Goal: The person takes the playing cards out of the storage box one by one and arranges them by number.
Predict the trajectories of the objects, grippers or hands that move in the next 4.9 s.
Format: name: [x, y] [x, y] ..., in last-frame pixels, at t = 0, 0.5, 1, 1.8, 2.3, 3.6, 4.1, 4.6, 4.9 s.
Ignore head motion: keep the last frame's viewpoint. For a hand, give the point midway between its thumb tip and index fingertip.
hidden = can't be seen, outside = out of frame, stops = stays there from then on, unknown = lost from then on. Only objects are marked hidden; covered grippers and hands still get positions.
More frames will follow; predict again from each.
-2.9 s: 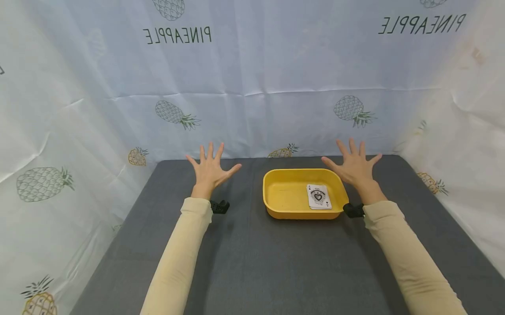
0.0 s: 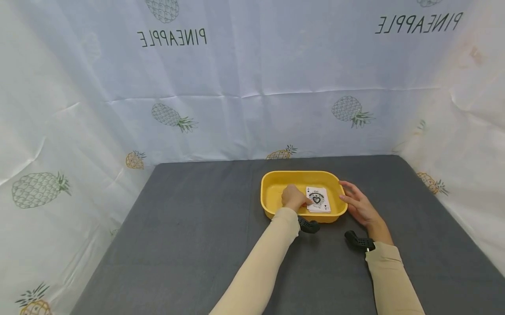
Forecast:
ace of spades playing card: [317, 199] [319, 199] [313, 194] [289, 188] [268, 183] [240, 186] [241, 190] stops
left hand: [307, 200] [313, 200] [308, 197] [282, 192] [259, 188] [231, 190] stops

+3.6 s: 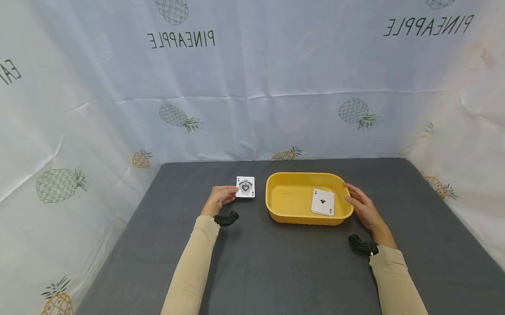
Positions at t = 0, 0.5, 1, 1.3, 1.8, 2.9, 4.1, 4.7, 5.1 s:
left hand: [237, 191] [237, 194] [235, 194] [235, 194] [243, 190] [293, 191] [312, 202] stops

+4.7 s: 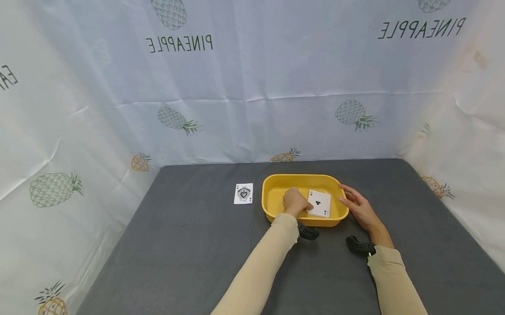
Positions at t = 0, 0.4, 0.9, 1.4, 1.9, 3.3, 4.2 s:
ace of clubs playing card: [319, 203] [319, 201] [318, 196] [315, 189] [298, 183] [238, 183] [223, 190]
left hand: [308, 205] [311, 204] [313, 199] [308, 193] [290, 188] [227, 189] [213, 196]

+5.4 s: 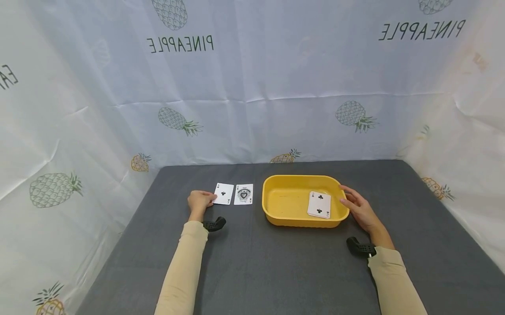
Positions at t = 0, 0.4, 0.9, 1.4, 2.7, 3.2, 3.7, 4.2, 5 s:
left hand: [212, 198] [212, 198] [227, 191] [254, 188] [305, 200] [309, 201] [319, 202] [313, 199] [321, 202]

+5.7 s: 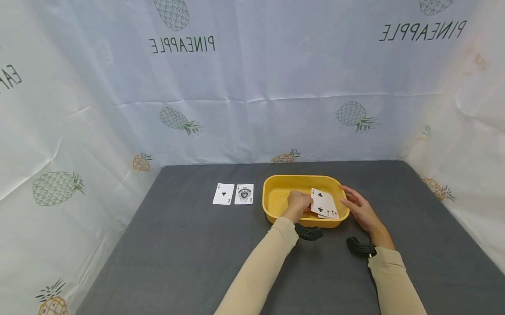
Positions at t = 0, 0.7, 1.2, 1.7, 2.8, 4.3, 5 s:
two of clubs playing card: [320, 202] [315, 200] [308, 194] [300, 194] [253, 205] [244, 217] [242, 217]
left hand: [314, 202] [308, 199] [301, 194] [291, 194] [243, 209] [234, 221] [232, 222]

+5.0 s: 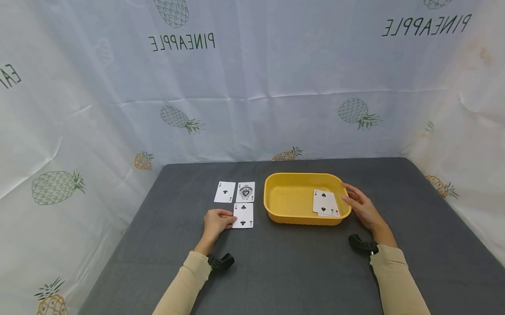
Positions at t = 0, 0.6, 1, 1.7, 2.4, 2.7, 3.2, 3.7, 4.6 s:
left hand: [234, 220] [233, 219] [234, 215] [248, 200] [288, 195] [303, 196] [313, 199] [316, 201] [320, 204]

